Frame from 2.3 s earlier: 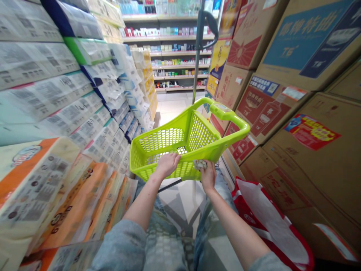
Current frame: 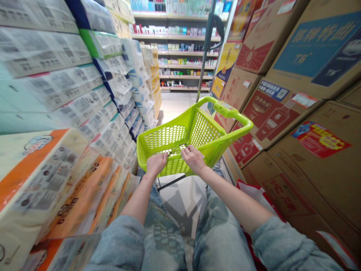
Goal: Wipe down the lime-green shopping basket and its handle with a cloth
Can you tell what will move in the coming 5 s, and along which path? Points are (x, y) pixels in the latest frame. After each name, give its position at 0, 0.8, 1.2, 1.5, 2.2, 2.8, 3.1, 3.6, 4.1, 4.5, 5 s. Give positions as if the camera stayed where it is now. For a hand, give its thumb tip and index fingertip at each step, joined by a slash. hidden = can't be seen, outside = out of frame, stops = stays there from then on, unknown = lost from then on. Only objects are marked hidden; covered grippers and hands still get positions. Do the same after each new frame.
patterned cleaning cloth: hidden (204, 148) (182, 154) (181, 156) (201, 148) (189, 155) (202, 153) (192, 162) (191, 161) (203, 155) (216, 163)
left hand: (167, 153)/(166, 159) (168, 153)/(166, 161) (169, 152)/(166, 159) (168, 152)/(166, 159) (170, 152)/(167, 158) (171, 153)/(169, 160) (180, 159)/(177, 165) (175, 163)/(174, 169) (171, 164)/(168, 172) (172, 165)/(168, 174) (173, 166)/(168, 175)

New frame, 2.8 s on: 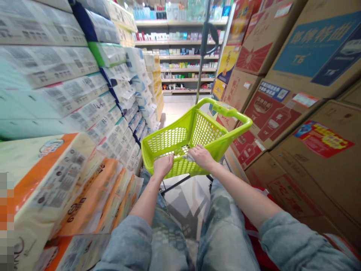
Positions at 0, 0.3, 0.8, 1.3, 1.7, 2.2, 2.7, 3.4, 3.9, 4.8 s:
patterned cleaning cloth: (190, 156) (203, 154) (192, 163) (192, 162) (203, 156) (217, 163) (197, 168) (196, 169) (191, 171) (189, 176)
left hand: (173, 155)/(170, 162) (181, 160)/(178, 166) (176, 164)/(175, 170) (172, 165)/(169, 173) (173, 166)/(169, 175) stops
right hand: (189, 154)/(190, 154) (203, 152)/(201, 152) (193, 161)/(191, 161) (191, 160)/(190, 159) (202, 155)/(199, 151) (218, 160)/(221, 158) (198, 170)/(200, 165) (196, 172)/(196, 167) (193, 174)/(192, 168) (187, 178)/(188, 172)

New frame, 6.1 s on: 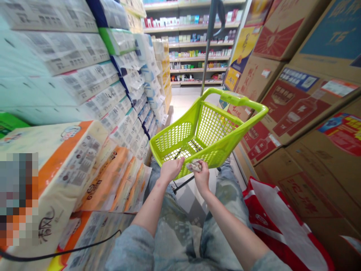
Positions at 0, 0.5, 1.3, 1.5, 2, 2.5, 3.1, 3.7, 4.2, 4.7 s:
patterned cleaning cloth: (195, 166) (196, 167) (189, 154) (214, 139) (189, 152) (195, 148) (171, 166) (181, 162) (212, 139) (214, 136)
left hand: (184, 158)/(179, 167) (183, 158)/(180, 166) (181, 159)/(179, 167) (182, 159)/(179, 167) (177, 155)/(182, 160) (172, 156)/(174, 162) (169, 159)/(169, 162) (169, 160)/(172, 163) (171, 160)/(175, 165) (173, 159)/(175, 165)
right hand: (195, 166)/(196, 163) (196, 169)/(195, 165) (193, 155)/(190, 154) (215, 141)/(213, 138) (192, 154)/(196, 152) (195, 150)/(197, 150) (173, 169)/(172, 166) (184, 166)/(181, 162) (212, 142)/(212, 143) (214, 134)/(214, 136)

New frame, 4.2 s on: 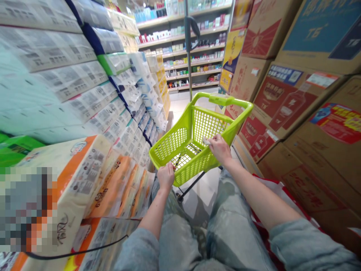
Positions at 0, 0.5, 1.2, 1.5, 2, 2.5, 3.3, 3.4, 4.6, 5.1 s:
lime-green shopping cart: (195, 139) (194, 139) (194, 138) (193, 137) (192, 137) (192, 138) (192, 140) (191, 140) (189, 139) (184, 137)
patterned cleaning cloth: (207, 141) (209, 138) (195, 161) (207, 150) (192, 165) (181, 164) (191, 152) (191, 154) (194, 148) (188, 157)
left hand: (170, 164)/(174, 169) (172, 164)/(175, 169) (172, 164)/(176, 169) (173, 164)/(177, 169) (173, 164)/(176, 168) (173, 164)/(176, 169) (172, 164)/(172, 170) (173, 165)/(172, 171) (174, 168)/(175, 172) (180, 168)/(180, 172)
right hand: (207, 144)/(207, 145) (209, 137)/(209, 138) (199, 163)/(196, 156) (207, 152)/(205, 151) (194, 166)/(192, 161) (184, 168)/(181, 166) (194, 154)/(193, 154) (193, 156)/(192, 155) (198, 149)/(195, 148) (193, 160)/(188, 156)

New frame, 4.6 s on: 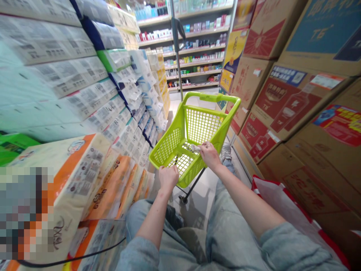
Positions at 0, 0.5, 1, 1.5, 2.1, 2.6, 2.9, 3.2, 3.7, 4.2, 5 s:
lime-green shopping cart: (191, 139) (185, 137) (182, 137) (180, 136) (179, 135) (177, 133) stops
patterned cleaning cloth: (196, 148) (190, 157) (192, 155) (199, 160) (199, 169) (205, 171) (203, 174) (203, 175) (204, 174) (207, 182) (202, 165)
left hand: (175, 168)/(175, 173) (181, 168)/(181, 173) (181, 167)/(179, 173) (185, 168)/(183, 175) (187, 166)/(184, 173) (191, 165)/(188, 171) (190, 164)/(188, 172) (191, 165)/(189, 172) (191, 165)/(188, 172) (188, 162)/(188, 166) (183, 163)/(182, 170)
right hand: (200, 149)/(197, 148) (195, 160)/(190, 156) (196, 158)/(191, 154) (203, 162)/(200, 159) (202, 171)/(198, 169) (204, 173)/(204, 171) (203, 176)/(201, 172) (203, 179)/(202, 174) (203, 177)/(203, 173) (212, 177)/(211, 176) (203, 148)/(200, 147)

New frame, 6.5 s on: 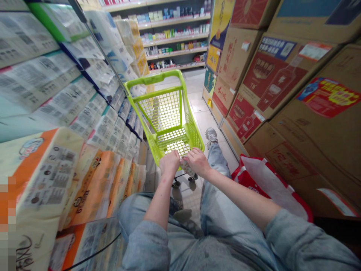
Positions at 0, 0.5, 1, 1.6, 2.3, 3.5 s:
lime-green shopping cart: (167, 123) (165, 121) (165, 121) (164, 121) (159, 120) (163, 120)
patterned cleaning cloth: (188, 166) (199, 153) (201, 141) (199, 139) (190, 137) (200, 136)
right hand: (184, 158)/(186, 159) (199, 153)/(197, 153) (199, 142)/(200, 138) (192, 144)/(191, 138) (193, 134)/(194, 130) (199, 135)/(200, 131)

